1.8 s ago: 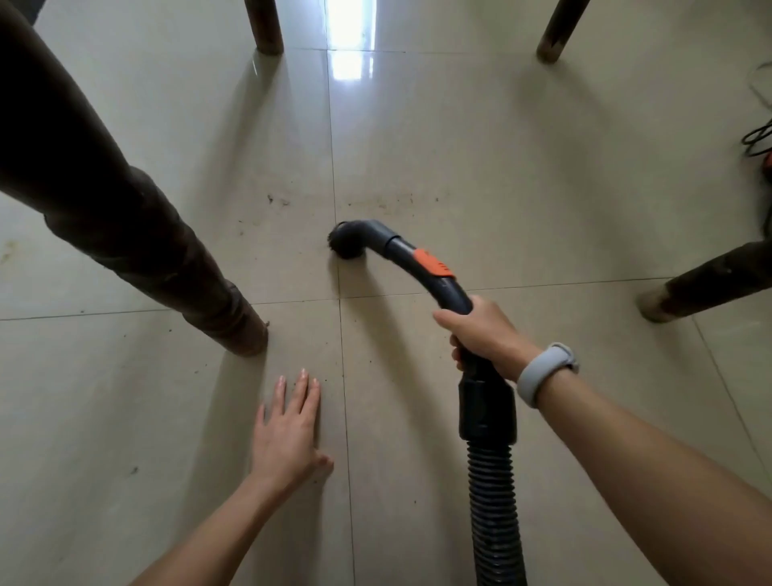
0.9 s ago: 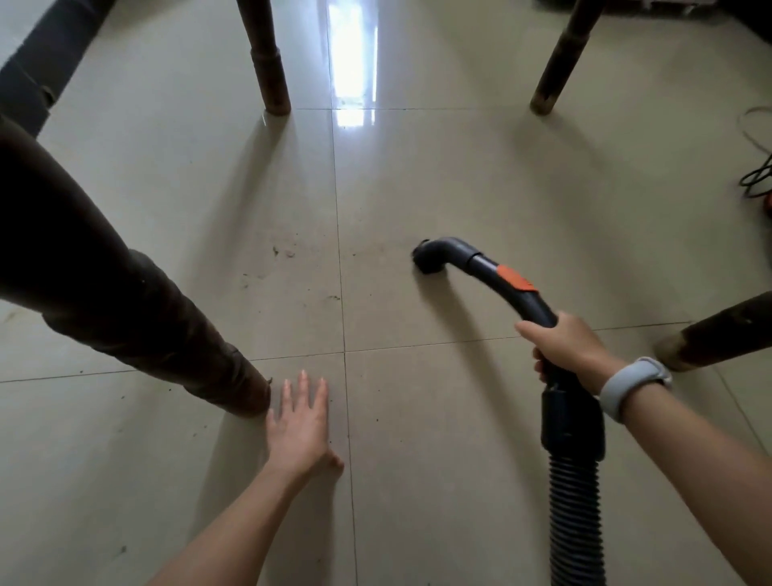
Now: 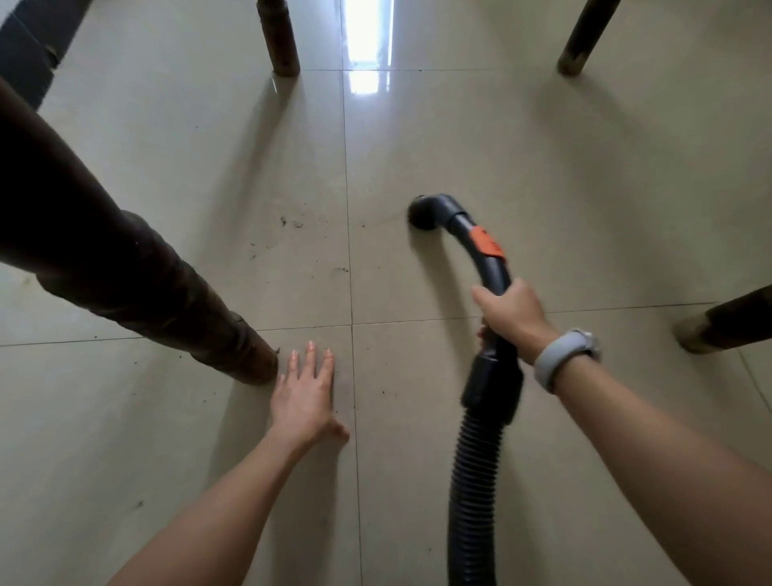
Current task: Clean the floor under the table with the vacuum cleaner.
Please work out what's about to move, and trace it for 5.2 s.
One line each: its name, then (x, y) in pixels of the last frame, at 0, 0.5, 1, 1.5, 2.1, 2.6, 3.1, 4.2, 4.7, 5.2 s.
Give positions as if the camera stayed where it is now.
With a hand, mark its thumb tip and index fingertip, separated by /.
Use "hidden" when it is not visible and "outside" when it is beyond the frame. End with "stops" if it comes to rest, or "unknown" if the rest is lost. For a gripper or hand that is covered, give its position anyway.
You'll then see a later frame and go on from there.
black vacuum hose with orange slider and brush nozzle: (496, 277) (497, 254) (435, 225) (404, 213) (455, 263) (495, 297) (466, 298) (383, 312) (395, 288) (432, 327)
right hand: (469, 288)/(481, 296) (472, 272)/(489, 277) (415, 250)/(431, 244) (389, 242)/(400, 237) (444, 288)/(444, 276) (478, 322)/(483, 306) (449, 321)/(457, 304) (378, 334)/(385, 310) (387, 312)/(402, 287) (429, 343)/(441, 315)

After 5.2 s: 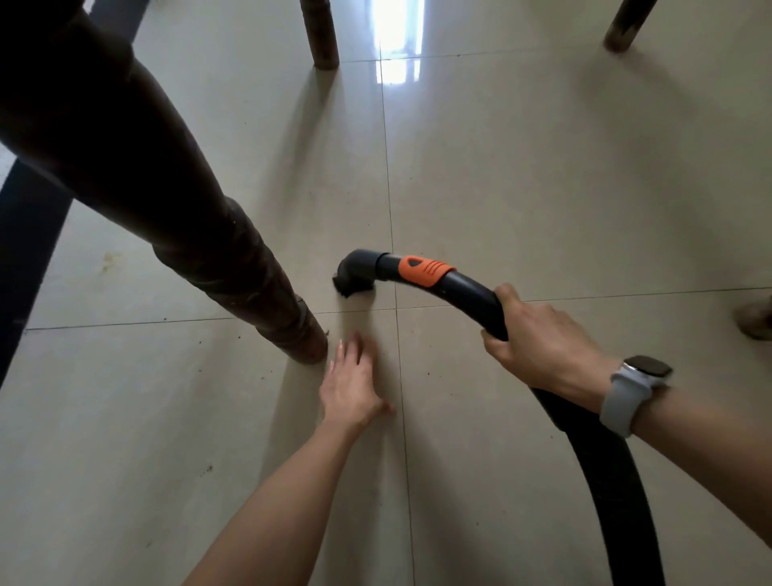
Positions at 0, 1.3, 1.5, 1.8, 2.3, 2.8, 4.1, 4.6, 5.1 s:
black vacuum hose with orange slider and brush nozzle: (482, 307) (587, 361) (528, 398) (557, 398) (615, 369) (591, 360) (537, 317) (512, 310) (528, 289)
left hand: (397, 404)/(365, 329) (377, 437)/(364, 383) (376, 438)/(363, 384) (376, 443)/(364, 390) stops
right hand: (480, 322)/(491, 296) (575, 382)/(599, 357) (532, 417)/(543, 377) (556, 417)/(573, 378) (608, 393)/(634, 367) (587, 388)/(613, 358) (554, 338)/(567, 310) (526, 335)/(536, 303) (545, 317)/(553, 286)

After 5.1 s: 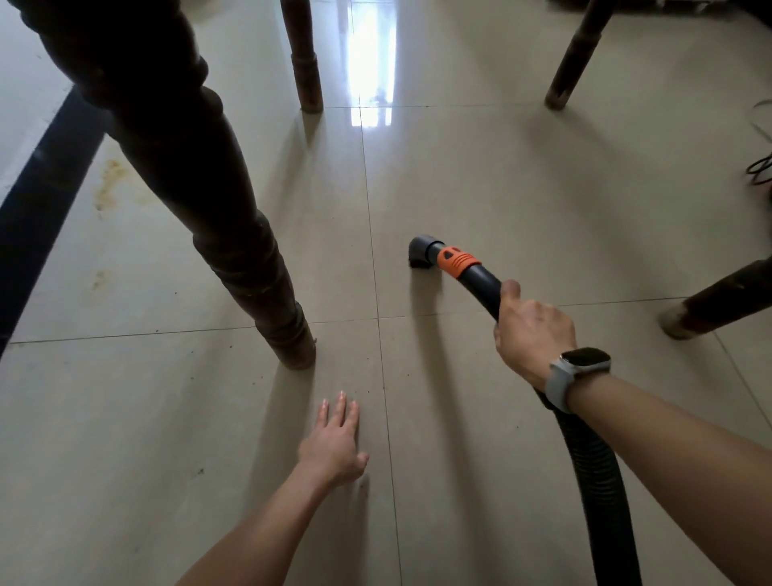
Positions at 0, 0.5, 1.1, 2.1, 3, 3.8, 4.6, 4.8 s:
black vacuum hose with orange slider and brush nozzle: (490, 291) (472, 307) (482, 313) (463, 307) (489, 445) (478, 449) (479, 479) (472, 454)
left hand: (365, 444)/(353, 391) (365, 445)/(353, 391) (365, 445)/(353, 392) (360, 445)/(354, 393) (341, 471)/(325, 410) (342, 471)/(324, 410) (341, 470)/(311, 407) (341, 472)/(301, 408)
right hand: (504, 313)/(509, 288) (490, 322)/(493, 296) (495, 333)/(501, 304) (466, 333)/(479, 306) (442, 414)/(431, 362) (412, 390)/(407, 349) (397, 432)/(399, 402) (387, 414)/(393, 384)

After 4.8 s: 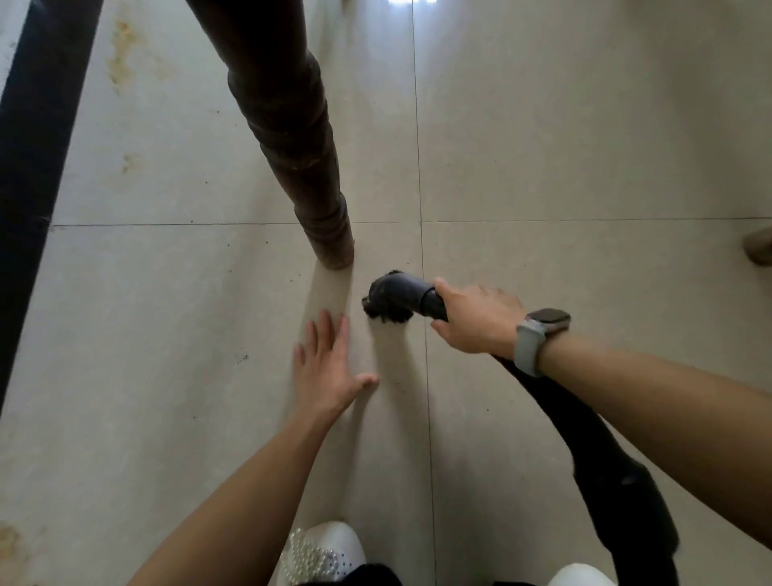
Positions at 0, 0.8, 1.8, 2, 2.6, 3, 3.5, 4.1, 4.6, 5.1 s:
black vacuum hose with orange slider and brush nozzle: (516, 362) (504, 350) (556, 348) (559, 343) (538, 412) (541, 389) (516, 381) (563, 409) (582, 391) (597, 387)
left hand: (377, 370)/(339, 309) (368, 372)/(337, 310) (369, 371)/(337, 310) (369, 371)/(337, 309) (368, 371)/(338, 309) (369, 371)/(336, 308) (367, 373)/(337, 310) (375, 371)/(364, 303) (397, 344)/(391, 293) (409, 356)/(404, 302)
right hand: (430, 318)/(437, 290) (423, 309)/(428, 292) (468, 286)/(459, 234) (471, 275)/(475, 235) (445, 335)/(430, 296) (452, 328)/(444, 294) (426, 328)/(428, 310) (463, 346)/(473, 322) (517, 351)/(517, 320) (539, 317)/(547, 289)

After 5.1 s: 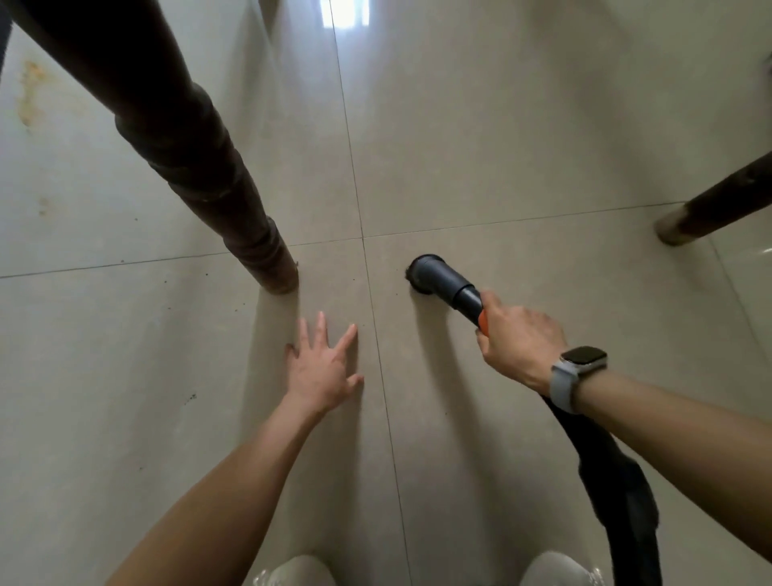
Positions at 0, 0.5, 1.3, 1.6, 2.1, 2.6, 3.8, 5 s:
black vacuum hose with orange slider and brush nozzle: (537, 377) (504, 415) (556, 371) (547, 407) (576, 373) (600, 355) (575, 287) (567, 290)
left hand: (364, 371)/(354, 318) (367, 363)/(356, 315) (395, 325)/(396, 287) (400, 340)/(402, 301) (382, 340)/(383, 304) (376, 365)/(370, 327) (356, 387)/(357, 346) (362, 391)/(357, 347)
right hand: (477, 317)/(483, 290) (443, 347)/(438, 314) (500, 316)/(509, 292) (479, 341)/(485, 311) (513, 319)/(519, 298) (531, 310)/(547, 277) (540, 285)/(550, 297) (529, 287)/(545, 307)

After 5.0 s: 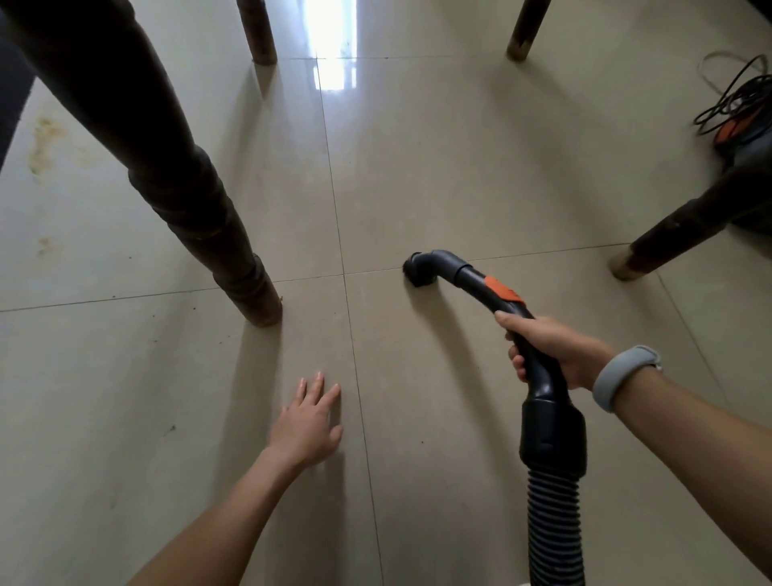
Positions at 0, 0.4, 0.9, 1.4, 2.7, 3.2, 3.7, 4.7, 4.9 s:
black vacuum hose with orange slider and brush nozzle: (523, 318) (512, 294) (487, 275) (451, 273) (483, 374) (504, 403) (518, 417) (550, 434) (581, 460)
left hand: (341, 421)/(337, 377) (341, 423)/(339, 376) (342, 428)/(334, 371) (339, 434)/(327, 360) (309, 477)/(326, 439) (313, 481)/(334, 443) (309, 475)/(331, 442) (283, 481)/(286, 468) (324, 478)/(332, 452)
right hand: (490, 316)/(505, 334) (482, 294)/(496, 310) (463, 275)/(473, 286) (430, 275)/(441, 283) (450, 380)/(459, 379) (468, 411)/(477, 412) (483, 431)/(491, 428) (523, 452)/(525, 443) (564, 481)/(568, 473)

